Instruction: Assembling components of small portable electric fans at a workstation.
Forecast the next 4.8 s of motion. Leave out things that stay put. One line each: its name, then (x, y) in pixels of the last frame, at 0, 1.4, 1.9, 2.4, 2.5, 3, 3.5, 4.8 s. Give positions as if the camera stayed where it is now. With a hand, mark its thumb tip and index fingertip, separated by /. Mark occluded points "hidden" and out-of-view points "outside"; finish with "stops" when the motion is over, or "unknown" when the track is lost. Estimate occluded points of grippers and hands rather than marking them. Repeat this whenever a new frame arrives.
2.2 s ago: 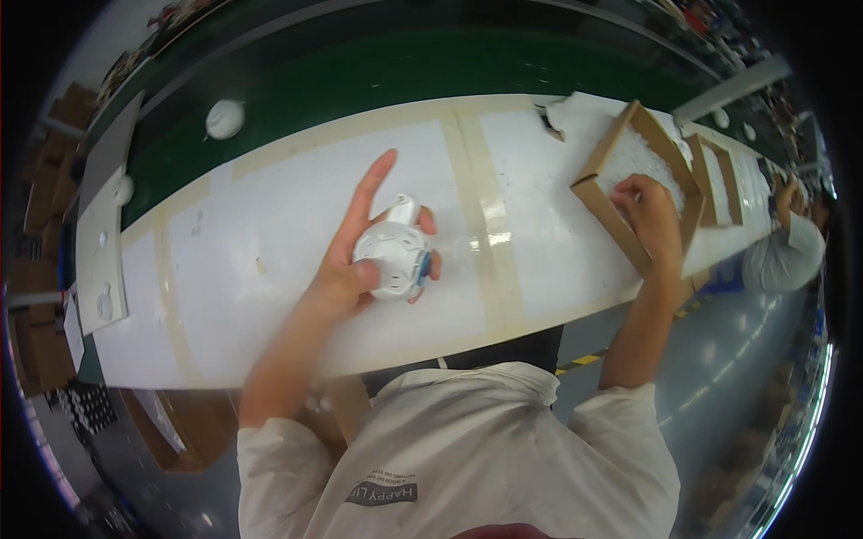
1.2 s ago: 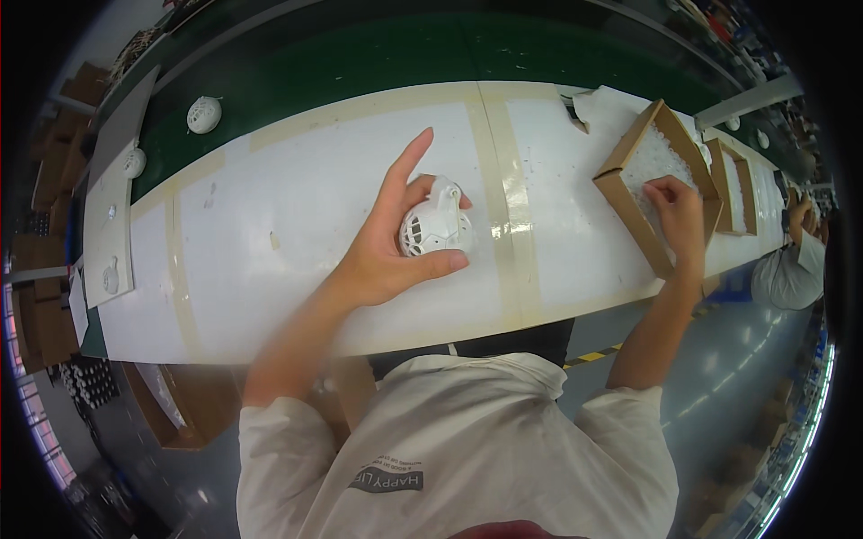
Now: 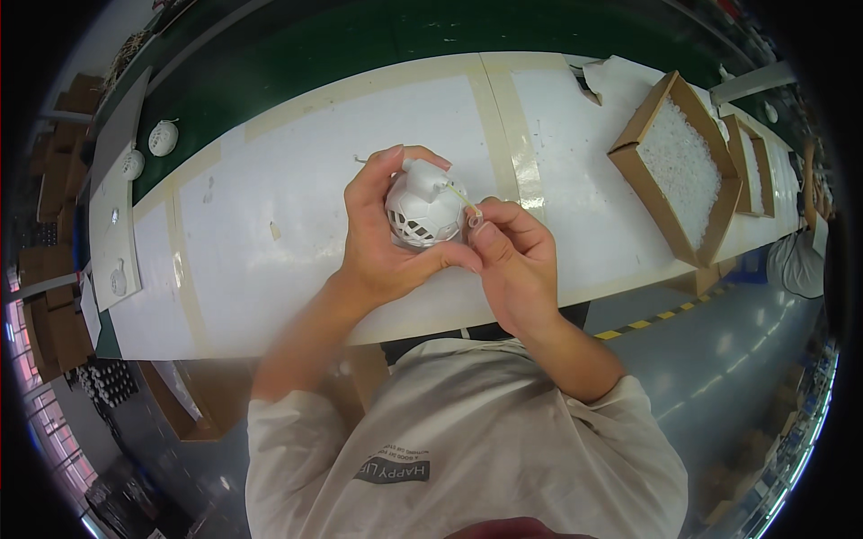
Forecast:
small white fan head: (426, 208) (455, 242) (461, 227) (172, 340) (188, 400) hidden hidden hidden
small white fan head: (131, 164) (131, 164) (131, 164) (131, 164) (131, 164) (131, 164) hidden (406, 142)
small white fan head: (162, 137) (162, 137) (162, 137) (162, 137) (162, 137) (162, 137) (123, 145) (250, 203)
left hand: (481, 274)/(390, 138) (497, 284)/(478, 157) (496, 263)/(477, 152) (180, 332)/(121, 337) (180, 391)/(152, 407) (144, 289)/(125, 282) (155, 130)/(130, 140) (397, 187)/(412, 99)
right hand: (477, 229)/(471, 214) (494, 226)/(501, 212) (501, 208)/(501, 190) (546, 219)/(539, 194) (536, 213)/(529, 190) (542, 214)/(532, 197) (548, 219)/(538, 207) (685, 171)/(693, 152)

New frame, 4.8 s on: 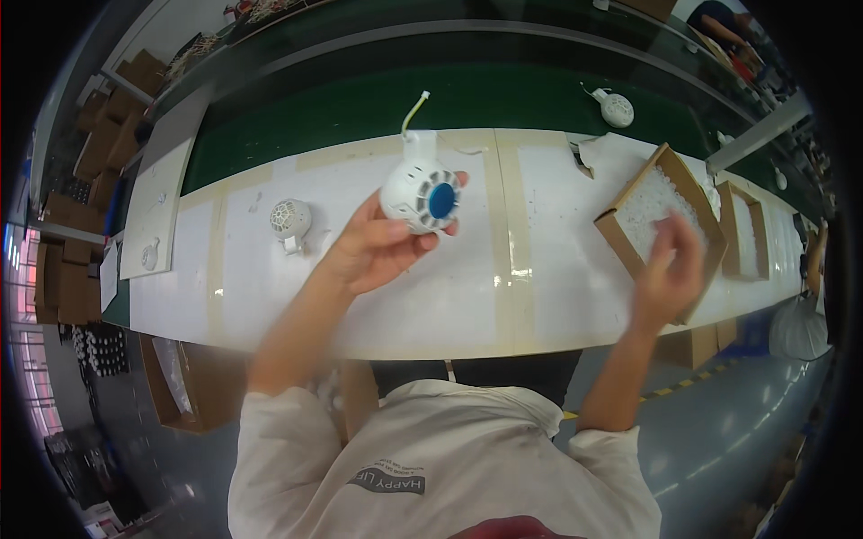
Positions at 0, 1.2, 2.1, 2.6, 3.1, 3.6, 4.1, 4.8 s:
small white fan head: (421, 193) (453, 244) (461, 275) (460, 285) (462, 296) (464, 280) (470, 283) (460, 253)
left hand: (407, 222)/(431, 161) (471, 266)/(475, 233) (471, 278)/(472, 258) (465, 273)/(471, 264) (472, 274)/(477, 277) (486, 316)/(480, 257) (491, 312)/(500, 224) (467, 226)/(481, 210)
right hand: (657, 231)/(664, 213) (504, 244)/(505, 227) (486, 272)/(498, 227) (486, 279)/(487, 260) (493, 279)/(497, 270) (486, 296)/(484, 264) (472, 290)/(472, 261) (641, 230)/(642, 224)

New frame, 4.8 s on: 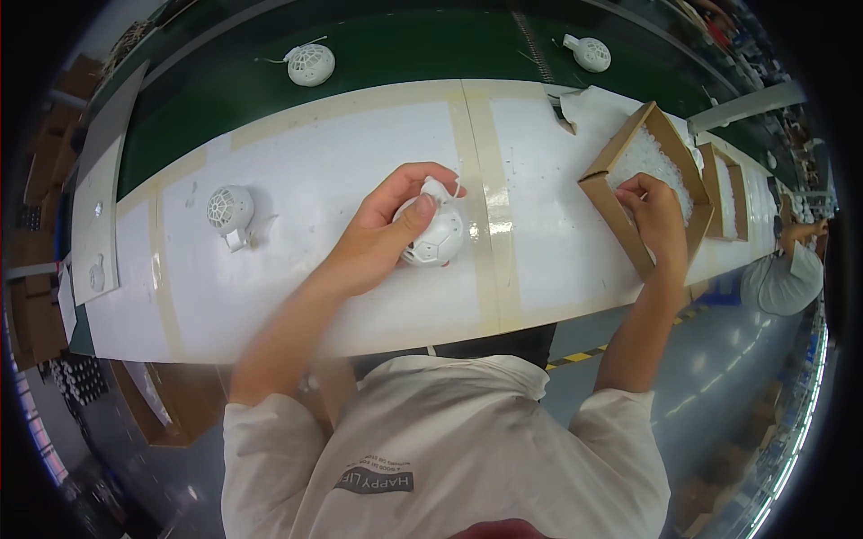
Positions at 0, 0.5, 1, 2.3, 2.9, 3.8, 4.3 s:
small white fan head: (431, 229) (428, 236) (440, 243) (429, 232) (439, 258) hidden hidden
small white fan head: (310, 63) (310, 63) (310, 63) (310, 63) (310, 63) (310, 63) (207, 124)
left hand: (440, 200)/(454, 178) (435, 215)/(459, 194) (438, 231)/(472, 225) (447, 228)/(460, 180) (458, 243)/(473, 195) (124, 179)/(116, 174) (223, 129)/(201, 93)
right hand: (624, 190)/(624, 183) (652, 171)/(651, 170) (555, 209)/(548, 196) (463, 230)/(467, 211) (482, 241)/(481, 226) (629, 189)/(632, 182) (641, 203)/(641, 185)

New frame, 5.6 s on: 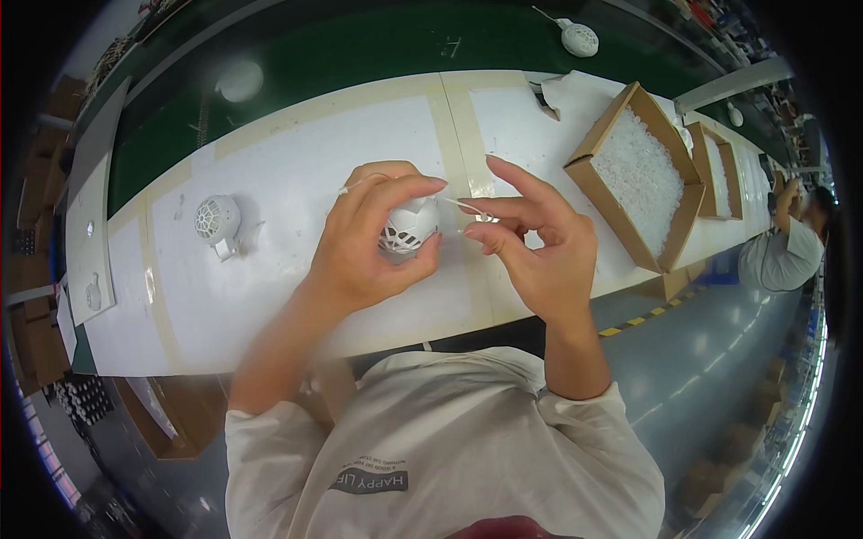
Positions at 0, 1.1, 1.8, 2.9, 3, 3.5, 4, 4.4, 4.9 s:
small white fan head: (407, 224) (438, 254) (445, 274) (445, 263) (446, 262) (403, 190) (385, 183) (434, 163) (389, 189)
left hand: (426, 236)/(439, 184) (457, 287)/(468, 183) (462, 298)/(472, 195) (453, 268)/(455, 177) (448, 262)/(457, 179) (409, 183)/(349, 126) (359, 163)/(377, 119) (392, 156)/(399, 105) (404, 205)/(422, 153)
right hand: (485, 228)/(493, 161) (474, 243)/(480, 231) (478, 245)/(483, 228) (467, 238)/(468, 219) (468, 236)/(467, 216) (615, 181)/(616, 169) (611, 171)/(616, 170) (674, 173)/(671, 165) (462, 212)/(468, 192)

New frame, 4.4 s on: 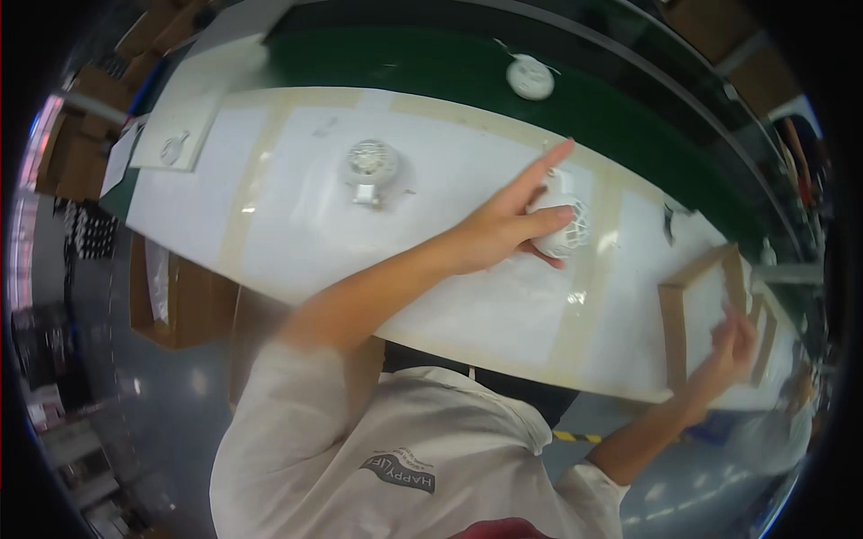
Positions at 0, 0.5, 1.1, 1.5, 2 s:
small white fan head: (557, 222) (536, 229) (552, 252) (552, 268) (539, 276)
left hand: (569, 211)/(576, 168) (542, 249)/(588, 221) (554, 258)/(599, 226) (552, 279)/(584, 230) (511, 269)/(544, 211)
right hand: (729, 318)/(729, 311) (592, 280)/(603, 268) (578, 264)/(585, 256) (581, 273)/(595, 264) (562, 282)/(578, 249)

